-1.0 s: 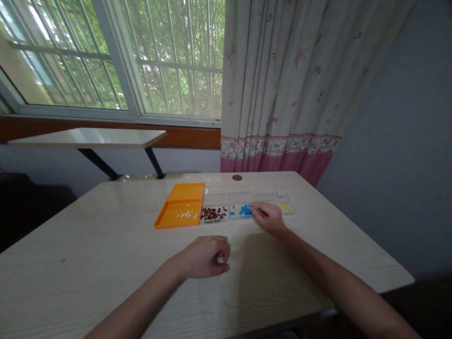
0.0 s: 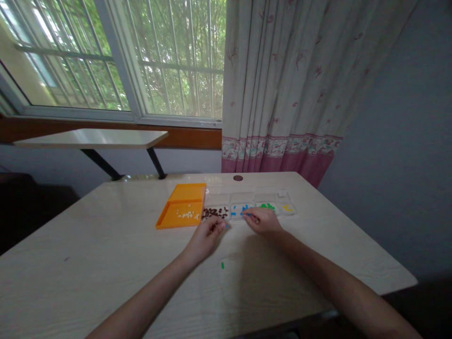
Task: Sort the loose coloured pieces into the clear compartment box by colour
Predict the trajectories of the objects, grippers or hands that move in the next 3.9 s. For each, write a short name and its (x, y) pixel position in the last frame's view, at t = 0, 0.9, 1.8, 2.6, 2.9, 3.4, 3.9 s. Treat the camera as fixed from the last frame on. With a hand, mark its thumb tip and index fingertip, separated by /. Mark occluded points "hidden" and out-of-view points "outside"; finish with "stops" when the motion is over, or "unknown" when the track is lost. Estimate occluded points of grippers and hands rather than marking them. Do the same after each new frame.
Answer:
small green piece: (222, 266) (222, 266) (231, 246) (233, 232) (252, 211) hidden hidden
left hand: (226, 224)/(226, 228) (220, 270)/(223, 266) (228, 245)/(229, 247) (230, 240)/(229, 236) (227, 245)/(227, 249) stops
right hand: (245, 217)/(242, 215) (254, 208)/(252, 207) (253, 208)/(249, 205) (239, 233)/(237, 234) (253, 211)/(250, 211) (257, 207)/(254, 205) (271, 202)/(268, 203)

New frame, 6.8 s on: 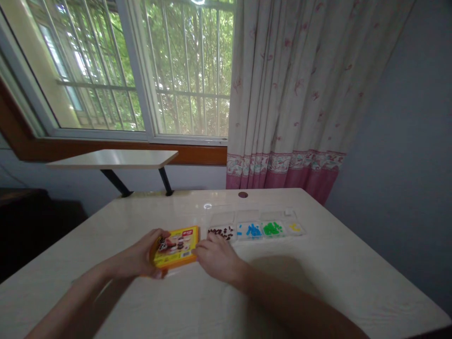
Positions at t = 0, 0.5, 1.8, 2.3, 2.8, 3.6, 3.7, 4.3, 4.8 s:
orange plastic case with yellow label: (177, 248) (187, 257) hidden (294, 196) (291, 196) (298, 197) stops
clear box of brown pieces: (222, 232) (222, 232) (222, 232) (222, 232) (222, 232) (212, 242) (212, 241) stops
right hand: (199, 256)/(195, 254) (203, 264)/(212, 247) unknown

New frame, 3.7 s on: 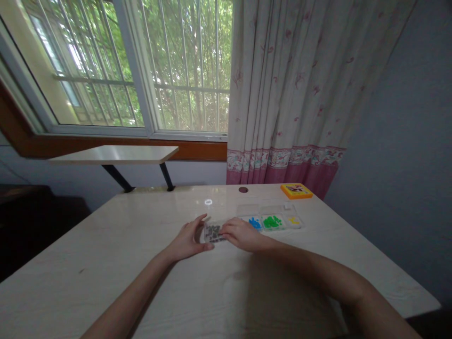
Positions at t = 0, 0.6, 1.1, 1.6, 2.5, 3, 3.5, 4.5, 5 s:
clear box of brown pieces: (214, 233) (215, 231) (217, 231) (237, 224) (307, 203) stops
clear box of blue pieces: (254, 223) (254, 223) (254, 223) (254, 223) (254, 223) (250, 222) (240, 238) (237, 240) (237, 237)
left hand: (209, 243)/(207, 216) (211, 240)/(210, 222) (211, 242)/(209, 221) (219, 242)/(213, 211) (241, 235)/(230, 205) (243, 234)/(234, 205) (228, 253)/(225, 221) (229, 249)/(230, 230) (228, 250)/(228, 226)
right hand: (223, 236)/(220, 234) (222, 237)/(220, 236) (225, 234)/(222, 227) (246, 220)/(250, 211) (315, 201)/(315, 202) (313, 193)/(314, 192) (252, 224)/(248, 207) (247, 242)/(242, 242) (249, 236)/(250, 220)

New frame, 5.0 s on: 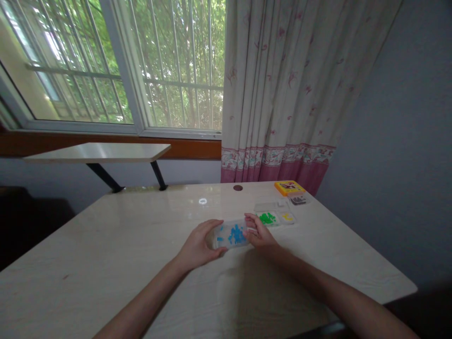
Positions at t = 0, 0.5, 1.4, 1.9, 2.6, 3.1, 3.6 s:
clear box of blue pieces: (231, 234) (245, 233) (308, 211) stops
clear box of green pieces: (268, 218) (268, 218) (268, 218) (267, 218) (242, 238) stops
left hand: (222, 249)/(222, 224) (229, 259)/(228, 227) (257, 232)/(247, 209) (265, 228)/(251, 201) (231, 254)/(228, 228) (230, 246)/(226, 232) (230, 255)/(228, 232)
right hand: (243, 234)/(244, 218) (255, 227)/(254, 217) (318, 207)/(318, 209) (318, 204)/(319, 207) (261, 239)/(252, 224) (252, 244)/(249, 240) (251, 243)/(248, 230)

